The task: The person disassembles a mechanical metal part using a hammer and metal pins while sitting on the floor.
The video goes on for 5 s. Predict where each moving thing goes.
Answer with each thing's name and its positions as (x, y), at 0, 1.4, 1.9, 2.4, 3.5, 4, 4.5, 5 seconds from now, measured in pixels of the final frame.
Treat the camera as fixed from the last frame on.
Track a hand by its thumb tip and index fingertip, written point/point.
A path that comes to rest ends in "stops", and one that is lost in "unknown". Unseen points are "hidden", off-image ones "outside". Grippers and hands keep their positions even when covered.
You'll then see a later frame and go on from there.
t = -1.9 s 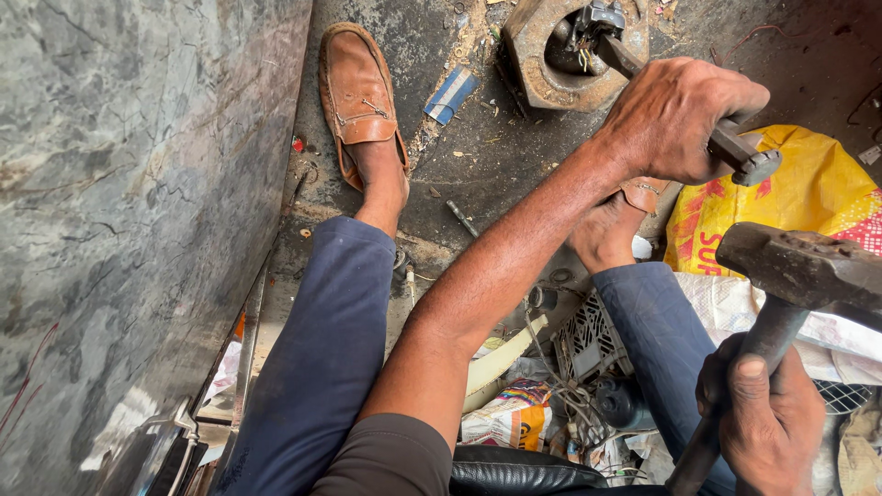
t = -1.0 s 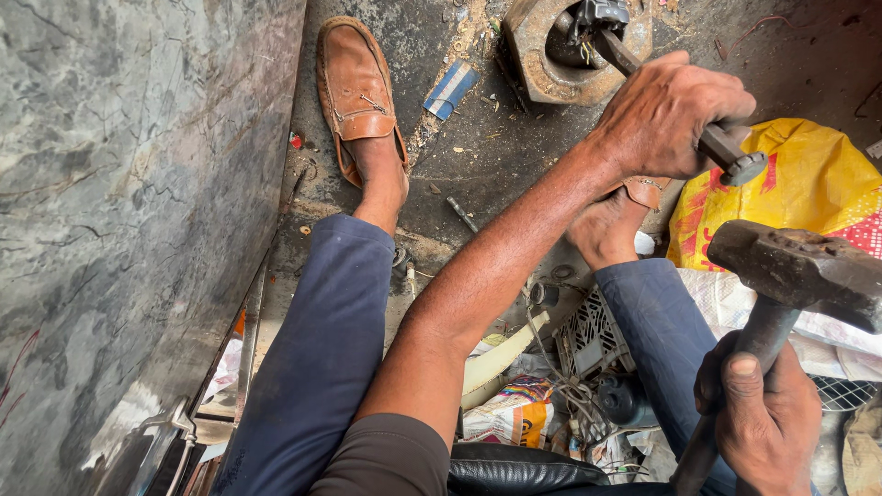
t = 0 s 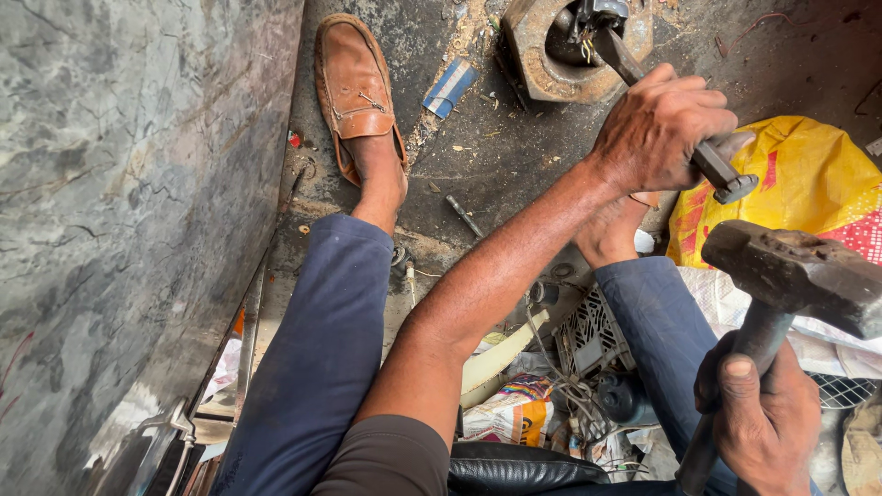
short-handled sledgehammer: (772, 306) (840, 309) (813, 444) (809, 390) (825, 353) (827, 348) (822, 343) (815, 338)
long steel chisel: (667, 110) (667, 104) (671, 99) (669, 104) (530, 42) (539, 31) (539, 75) (550, 55)
small metal mechanical part with wires: (597, 21) (597, 21) (597, 21) (597, 21) (606, 41) (589, 43) (593, 47) (608, 44)
left hand: (740, 151)/(716, 134) (737, 120)/(703, 106) (714, 152)/(720, 81) (721, 152)/(695, 104) (573, 48)/(590, 1) (556, 30)/(560, 5) (564, 67)/(544, 59) (587, 54)/(554, 54)
right hand: (737, 352)/(720, 361) (753, 344)/(744, 345) (756, 341)/(734, 343) (800, 359)/(764, 359) (817, 419)/(747, 397) (814, 410)/(751, 390) (810, 403)/(748, 388) (802, 394)/(744, 385)

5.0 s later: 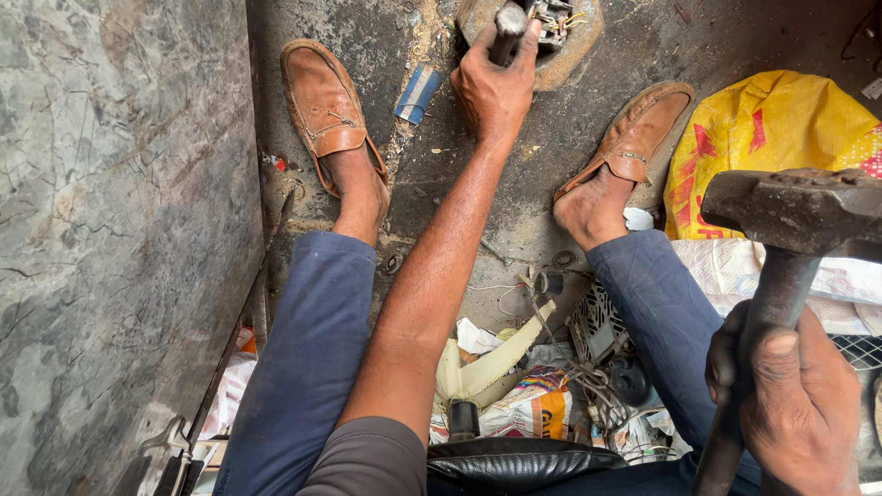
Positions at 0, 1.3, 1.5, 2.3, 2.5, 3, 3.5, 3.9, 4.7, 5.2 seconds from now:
short-handled sledgehammer: (788, 269) (828, 264) (834, 293) (836, 279) (836, 275) (815, 270) (810, 271) (797, 268) (807, 259) (773, 250)
long steel chisel: (502, 44) (625, 86) (646, 77) (631, 68) (630, 67) (622, 66) (618, 64) (643, 48) (556, 30) (505, 53)
small metal mechanical part with wires: (550, 22) (528, 22) (528, 22) (528, 22) (528, 22) (528, 22) (528, 22) (528, 22) (536, 27) (540, 29)
left hand: (534, 36)/(508, 42) (699, 72)/(679, 61) (731, 104)/(702, 81) (720, 105)/(683, 85) (711, 103)/(679, 80) (705, 96)/(667, 83) (704, 86)/(668, 72) (726, 60)/(687, 47) (570, 49)/(546, 21) (518, 52)/(508, 27)
right hand: (778, 327)/(731, 329) (832, 340)/(769, 331) (854, 333)/(796, 333) (835, 329)/(794, 329) (836, 330)/(790, 323) (824, 325)/(770, 323) (822, 330)/(766, 329) (807, 315)/(754, 316) (793, 314)/(745, 320) (763, 303)/(720, 311)

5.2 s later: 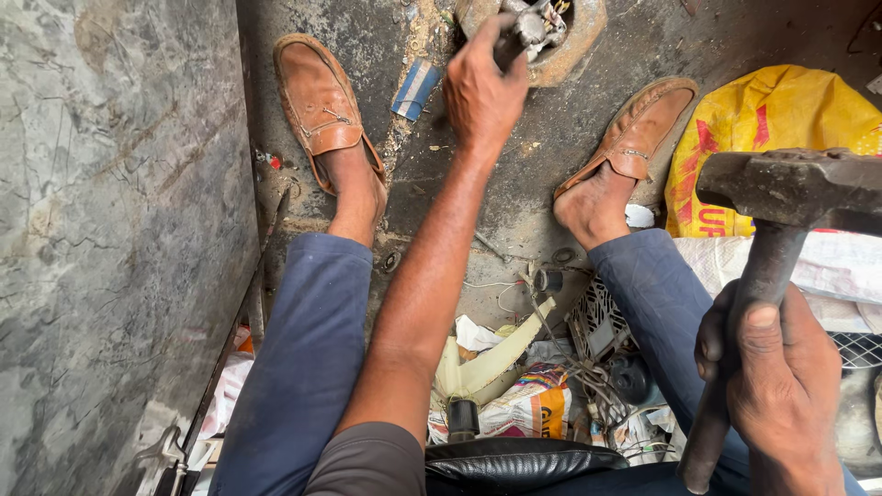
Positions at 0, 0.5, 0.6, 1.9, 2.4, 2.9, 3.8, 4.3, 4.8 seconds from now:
short-handled sledgehammer: (774, 248) (775, 247) (779, 247) (819, 267) (811, 264) (805, 259) (797, 258) stops
long steel chisel: (507, 47) (503, 51) (501, 53) (602, 88) (624, 86) (622, 90) (614, 71) (602, 73) (607, 79)
small metal mechanical part with wires: (543, 23) (538, 29) (540, 29) (469, 49) stops
left hand: (521, 46)/(510, 21) (515, 50)/(499, 50) (519, 50)/(498, 49) (687, 94)/(644, 110) (698, 122)/(700, 54) (709, 104)/(684, 77) (687, 89)/(664, 65) (699, 87)/(653, 69) (702, 102)/(667, 66)
right hand: (764, 301)/(720, 309) (763, 300)/(721, 312) (764, 299)/(722, 312) (822, 303)/(769, 303) (813, 309)/(764, 308) (807, 303)/(756, 303) (798, 301)/(757, 309) stops

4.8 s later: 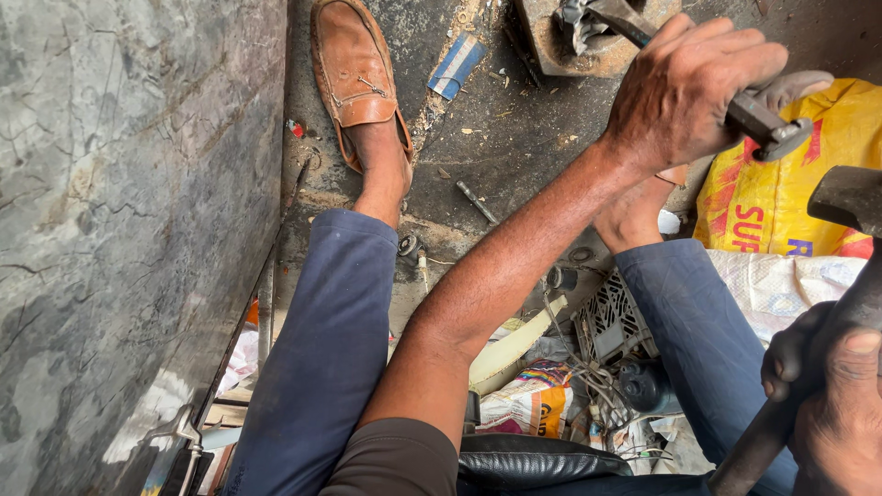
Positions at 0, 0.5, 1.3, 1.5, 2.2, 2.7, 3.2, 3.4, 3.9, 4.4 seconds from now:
short-handled sledgehammer: (865, 287) (867, 279) (845, 144) (881, 402) outside (869, 390) outside outside (797, 290) (786, 303)
long steel chisel: (689, 77) (719, 42) (690, 24) (674, 35) (662, 65) (632, 68) (653, 86) (700, 103) (569, 173) (582, 178)
left hand: (795, 114)/(761, 70) (830, 62)/(794, 26) (751, 24)/(732, 15) (741, 14)/(719, 19) (753, 65)/(702, 55) (722, 58)/(693, 39) (755, 107)/(715, 75) (776, 146)/(705, 128) (580, 189)/(583, 158) (567, 121)/(553, 102)
right hand: (865, 334)/(804, 335) (864, 329)/(805, 331) (791, 231)/(797, 249) (779, 209)/(778, 230) outside/(843, 353) (814, 267)/(793, 279) (765, 363)/(781, 352) outside/(867, 419) (747, 360)/(728, 359) (735, 380)/(722, 373)

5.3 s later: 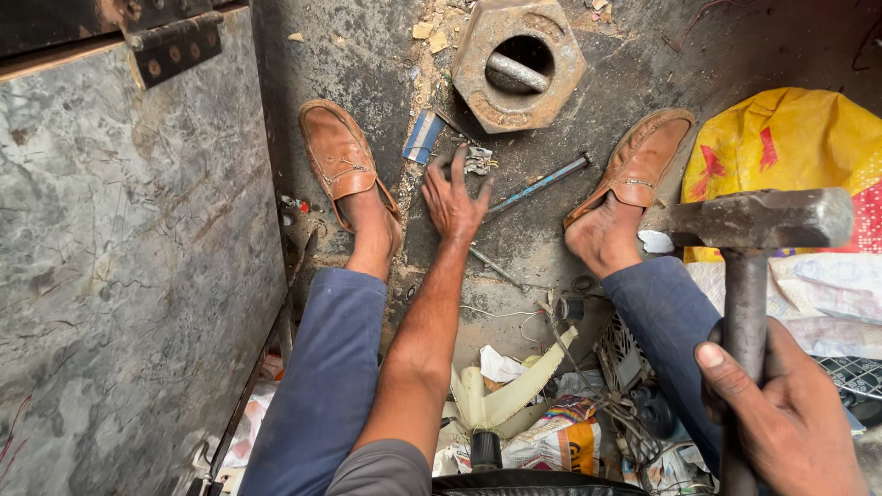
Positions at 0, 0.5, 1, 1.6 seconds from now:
small metal mechanical part with wires: (477, 160) (486, 167) (483, 91) (524, 72)
left hand: (489, 182)/(455, 149) (497, 175)/(468, 156) (496, 114)/(461, 93) (511, 86)/(517, 65)

